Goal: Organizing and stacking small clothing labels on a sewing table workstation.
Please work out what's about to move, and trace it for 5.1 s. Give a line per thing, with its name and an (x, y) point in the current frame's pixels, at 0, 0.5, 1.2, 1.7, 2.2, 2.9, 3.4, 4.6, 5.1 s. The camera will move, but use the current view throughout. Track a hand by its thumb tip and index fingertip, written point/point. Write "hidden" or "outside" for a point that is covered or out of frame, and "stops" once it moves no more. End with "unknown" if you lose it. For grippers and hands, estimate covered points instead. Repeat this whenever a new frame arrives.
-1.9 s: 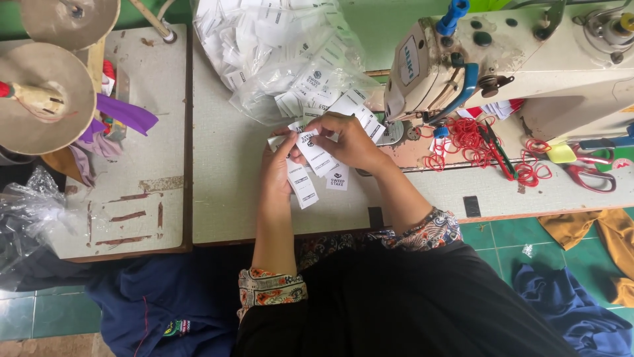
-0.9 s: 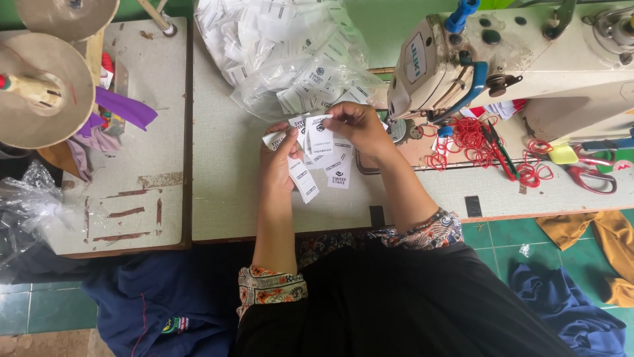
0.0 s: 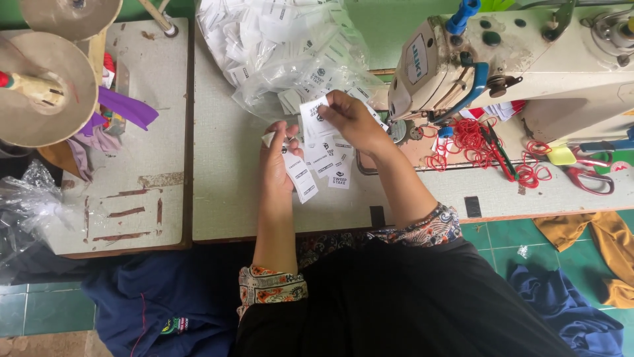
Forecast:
stack of white clothing labels: (298, 174) (288, 169) (269, 146) (282, 162) (285, 161) (290, 162) (291, 165) (293, 165) (282, 160)
white printed clothing label: (318, 121) (279, 157) (266, 142) (277, 158) (279, 155) hidden hidden hidden hidden
white printed clothing label: hidden hidden (314, 124) (314, 124) (306, 131) (286, 158) (288, 160) hidden hidden
white printed clothing label: hidden hidden hidden hidden hidden (313, 130) (314, 137) (289, 146) (277, 154)
left hand: (283, 125)/(282, 125) (253, 127)/(267, 115) (254, 127)/(248, 117) (244, 131)/(251, 127) (249, 128)/(259, 122) (256, 127)/(259, 121) (263, 125)/(269, 121) (260, 126)/(267, 116) (239, 130)/(253, 126)
right hand: (320, 108)/(317, 112) (279, 130)/(279, 123) (281, 167)/(274, 150) (306, 149)/(324, 140) (312, 124)/(311, 129) (320, 123)/(335, 123) (321, 128)/(326, 126) (302, 156)/(293, 150) (320, 131)/(326, 125)

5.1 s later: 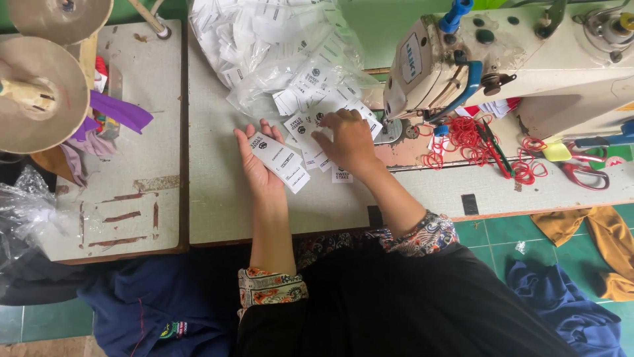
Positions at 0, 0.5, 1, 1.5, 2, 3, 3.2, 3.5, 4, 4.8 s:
stack of white clothing labels: (279, 162) (285, 166) (288, 167) (290, 168) (293, 170) (282, 159) (283, 160) stops
white printed clothing label: (274, 156) (280, 160) (284, 161) (286, 161) hidden hidden hidden hidden hidden hidden
white printed clothing label: (304, 135) (304, 135) (304, 129) (310, 120) (288, 149) (281, 157) (281, 158) (283, 158) hidden hidden
white printed clothing label: hidden hidden hidden hidden hidden (312, 126) (312, 126) (314, 124) (281, 152) (284, 160)
left hand: (236, 132)/(250, 127) (250, 128)/(259, 125) (264, 126)/(265, 126) (265, 124)/(269, 125) (247, 127)/(266, 119) (251, 131)/(249, 122) (256, 129)/(253, 122) (257, 128)/(261, 121) (242, 130)/(266, 115) (254, 127)/(262, 118)
right hand: (317, 131)/(323, 126) (308, 147)/(317, 136) (297, 132)/(310, 119) (310, 117)/(307, 115) (279, 138)/(285, 139) (320, 115)/(331, 113) (310, 124)/(325, 117) (312, 122)/(314, 118) (277, 148)/(270, 117) (337, 118)/(327, 107)

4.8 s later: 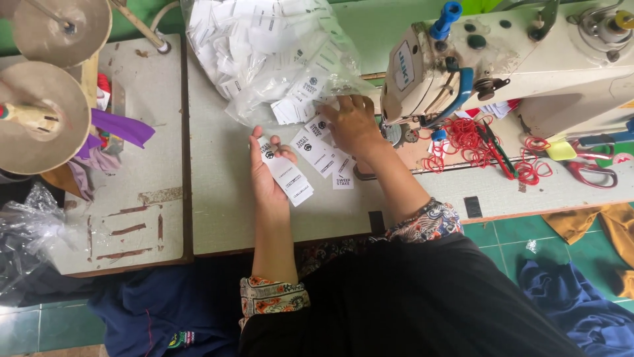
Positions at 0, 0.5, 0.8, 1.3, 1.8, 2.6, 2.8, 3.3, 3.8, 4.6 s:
stack of white clothing labels: (284, 173) (287, 168) (291, 167) (280, 171) (280, 172) (284, 167) (283, 170) (287, 174) (285, 176) (299, 182)
white printed clothing label: (322, 128) (313, 136) (289, 156) (278, 168) (278, 169) hidden hidden hidden hidden hidden
white printed clothing label: (315, 153) (315, 153) (315, 153) (315, 153) (315, 153) (315, 153) (312, 147) (310, 163) (299, 152) (308, 145)
left hand: (251, 138)/(260, 128) (253, 136)/(267, 126) (259, 136)/(269, 123) (252, 138)/(248, 128) (252, 138)/(254, 127) (256, 137)/(254, 125) (258, 139)/(256, 127) (263, 139)/(262, 130) (264, 140)/(259, 131) (305, 142)/(290, 133)
right hand: (334, 126)/(324, 116) (317, 127)/(314, 127) (293, 141)/(294, 150) (316, 149)/(328, 144) (311, 156)/(311, 150) (311, 150)/(317, 136) (314, 153)/(316, 144) (314, 145)/(315, 142) (304, 155)/(307, 154) (319, 165)/(303, 141)

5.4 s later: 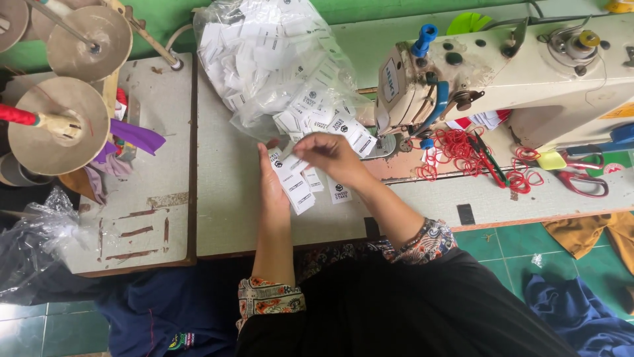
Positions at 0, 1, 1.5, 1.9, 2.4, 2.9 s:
stack of white clothing labels: (293, 183) (287, 181) (289, 179) (284, 181) (277, 170) (285, 173)
white printed clothing label: (339, 188) (339, 188) (307, 165) (276, 163) (273, 168) (281, 169)
left hand: (259, 143)/(276, 138) (256, 146)/(265, 141) (253, 146)/(265, 140) (235, 154)/(257, 140) (244, 147)/(259, 142) (256, 148)/(253, 139)
right hand: (298, 151)/(293, 151) (338, 168)/(337, 163) (319, 149)/(313, 145) (281, 177)/(286, 157) (278, 201)/(280, 166) (322, 149)/(324, 126)

